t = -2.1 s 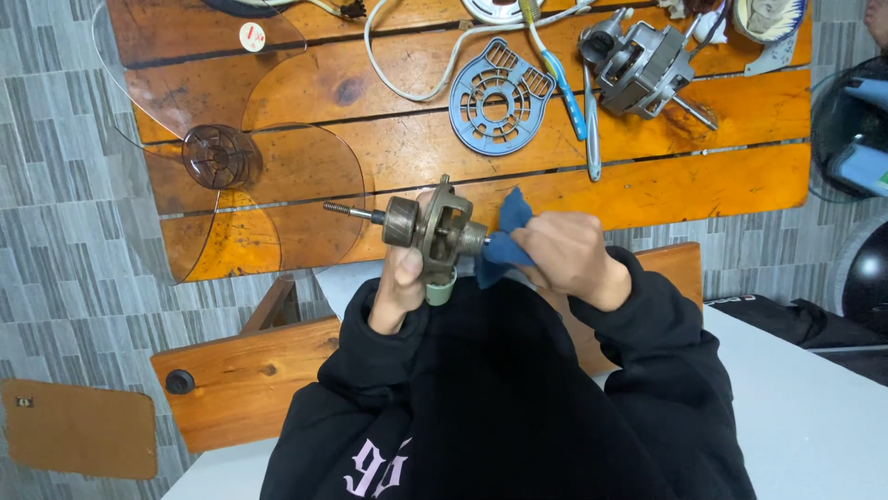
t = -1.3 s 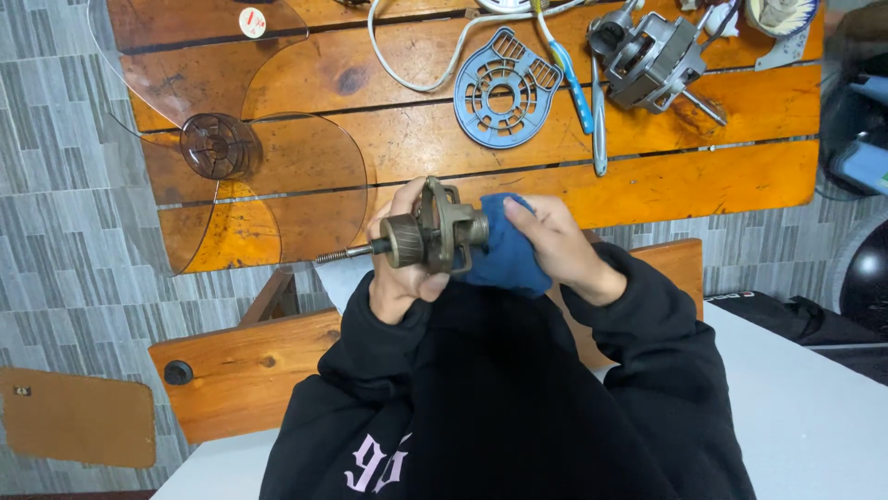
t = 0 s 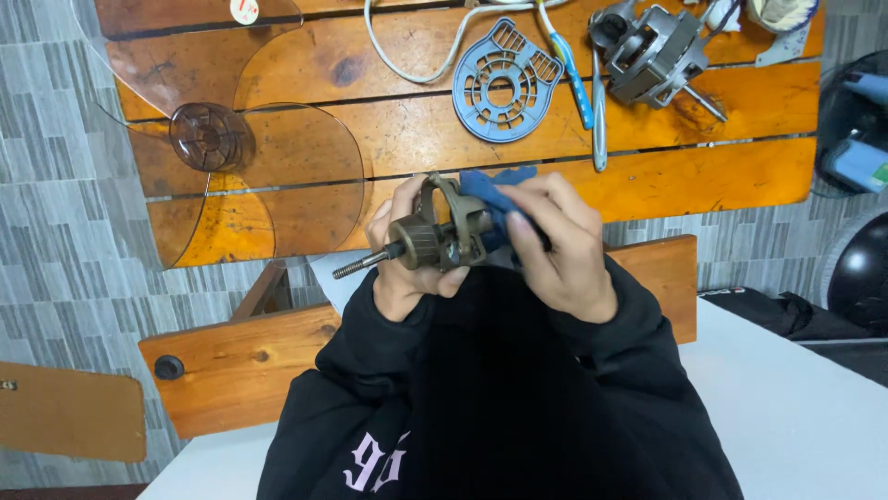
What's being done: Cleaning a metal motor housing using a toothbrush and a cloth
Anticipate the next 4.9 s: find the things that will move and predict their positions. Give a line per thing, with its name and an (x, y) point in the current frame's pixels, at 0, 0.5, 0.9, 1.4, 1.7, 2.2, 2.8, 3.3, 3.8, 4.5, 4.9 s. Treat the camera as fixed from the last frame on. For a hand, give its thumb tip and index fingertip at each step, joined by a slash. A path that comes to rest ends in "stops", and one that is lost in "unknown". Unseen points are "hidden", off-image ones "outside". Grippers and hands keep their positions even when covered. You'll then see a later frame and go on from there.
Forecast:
blue cloth: (493, 203) (509, 240) (508, 224) (629, 246) (642, 219) (503, 218) (498, 205) (537, 215) (498, 217) (492, 232) (492, 233)
left hand: (476, 280)/(441, 173) (482, 275)/(438, 176) (479, 280)/(440, 178) (458, 259)/(420, 169) (455, 261)/(422, 171) (476, 271)/(430, 176) (471, 271)/(431, 175) (470, 269)/(428, 175) (465, 269)/(427, 175) (461, 281)/(437, 177) (462, 263)/(447, 180)
right hand: (513, 212)/(496, 187) (512, 237)/(509, 232) (526, 214)/(524, 190) (688, 191)/(685, 211) (697, 190)/(689, 213) (497, 239)/(514, 232) (504, 216)/(498, 211) (584, 197)/(590, 199) (495, 213)/(494, 177) (495, 222)/(478, 187) (498, 244)/(490, 206)

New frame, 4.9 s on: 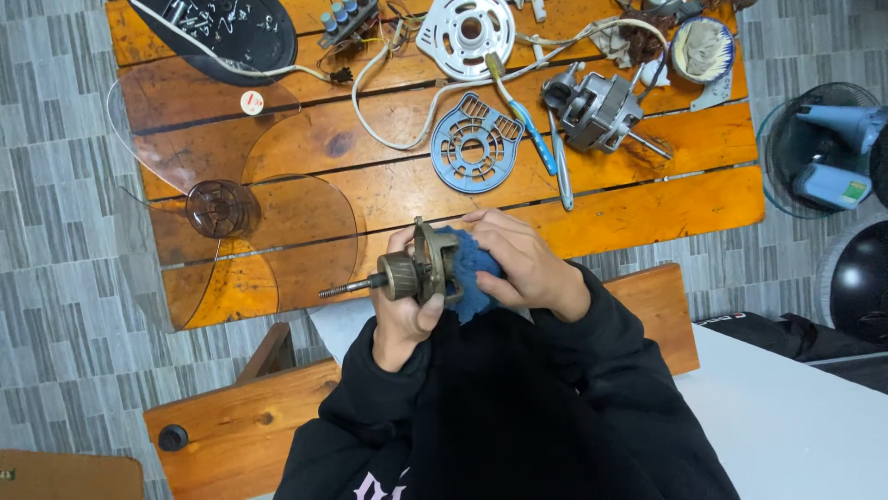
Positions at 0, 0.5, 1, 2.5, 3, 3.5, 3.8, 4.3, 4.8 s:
metal motor housing with rotor shaft: (423, 268) (423, 265) (422, 270) (433, 259) (424, 260) (437, 269) (438, 272) (450, 279) (444, 279)
blue cloth: (469, 271) (469, 269) (467, 267) (489, 210) (484, 211) (485, 247) (481, 249) stops
left hand: (445, 301)/(427, 229) (451, 305)/(425, 228) (447, 317)/(426, 226) (457, 296)/(427, 216) (456, 300)/(420, 214) (461, 313)/(428, 224) (468, 317)/(426, 229) (480, 295)/(427, 237) (486, 321)/(434, 233)
right hand: (474, 279)/(466, 248) (466, 277)/(464, 251) (463, 281)/(464, 255) (521, 224)/(514, 188) (481, 272)/(469, 259) (509, 252)/(506, 238) (497, 260)/(474, 242) (492, 265)/(471, 238) (491, 265)/(470, 244)

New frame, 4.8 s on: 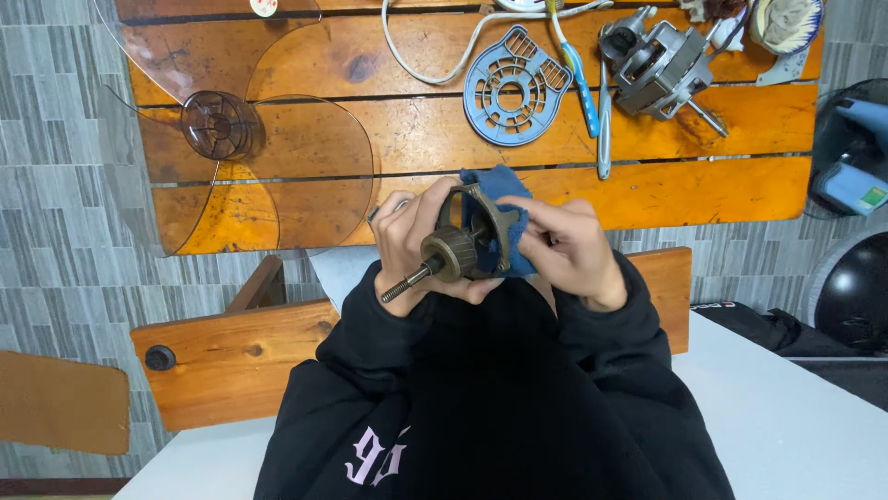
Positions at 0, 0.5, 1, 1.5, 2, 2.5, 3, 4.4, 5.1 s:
metal motor housing with rotor shaft: (469, 239) (483, 254) (474, 247) (454, 216) (449, 175) (459, 193) (455, 197) (445, 197) (416, 192)
blue cloth: (505, 206) (535, 263) (531, 270) (528, 222) (529, 231) (498, 217) (495, 226) (537, 220) (528, 229)
left hand: (508, 289)/(464, 186) (501, 320)/(498, 201) (477, 306)/(501, 195) (470, 241)/(477, 170) (467, 196)/(447, 144) (484, 231)/(449, 152) (485, 240)/(448, 149) (457, 219)/(448, 157) (372, 221)/(430, 161)
right hand: (517, 229)/(499, 203) (533, 261)/(516, 252) (527, 257)/(511, 237) (569, 179)/(569, 180) (568, 208)/(562, 221) (490, 233)/(497, 209) (485, 246)/(491, 223) (578, 216)/(575, 208) (573, 218)/(578, 224)

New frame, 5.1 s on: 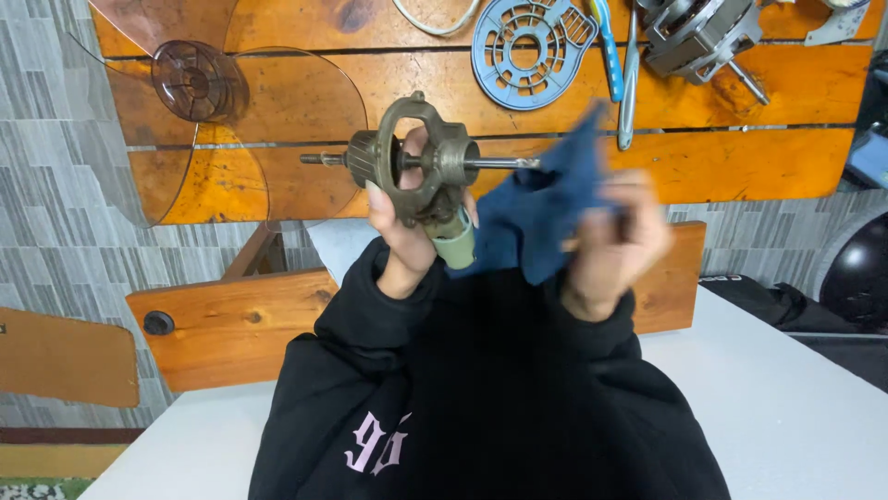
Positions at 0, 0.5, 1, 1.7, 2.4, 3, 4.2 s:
metal motor housing with rotor shaft: (416, 162) (444, 172) (454, 168) (457, 160) (449, 164) (458, 172) (471, 180)
blue cloth: (538, 208) (485, 247) (478, 250) (482, 245) (478, 234) (479, 233) (487, 258)
left hand: (367, 195)/(432, 127) (421, 188)/(473, 143) (428, 170)/(469, 139) (424, 160)/(480, 138) (430, 177)/(470, 131) (442, 201)/(481, 138) (435, 189)/(491, 157)
right hand: (589, 199)/(595, 205) (464, 214)/(484, 203) (466, 211)/(479, 210) (478, 201)/(506, 229) (490, 218)/(490, 188) (488, 215)/(493, 195) (491, 226)/(478, 203)

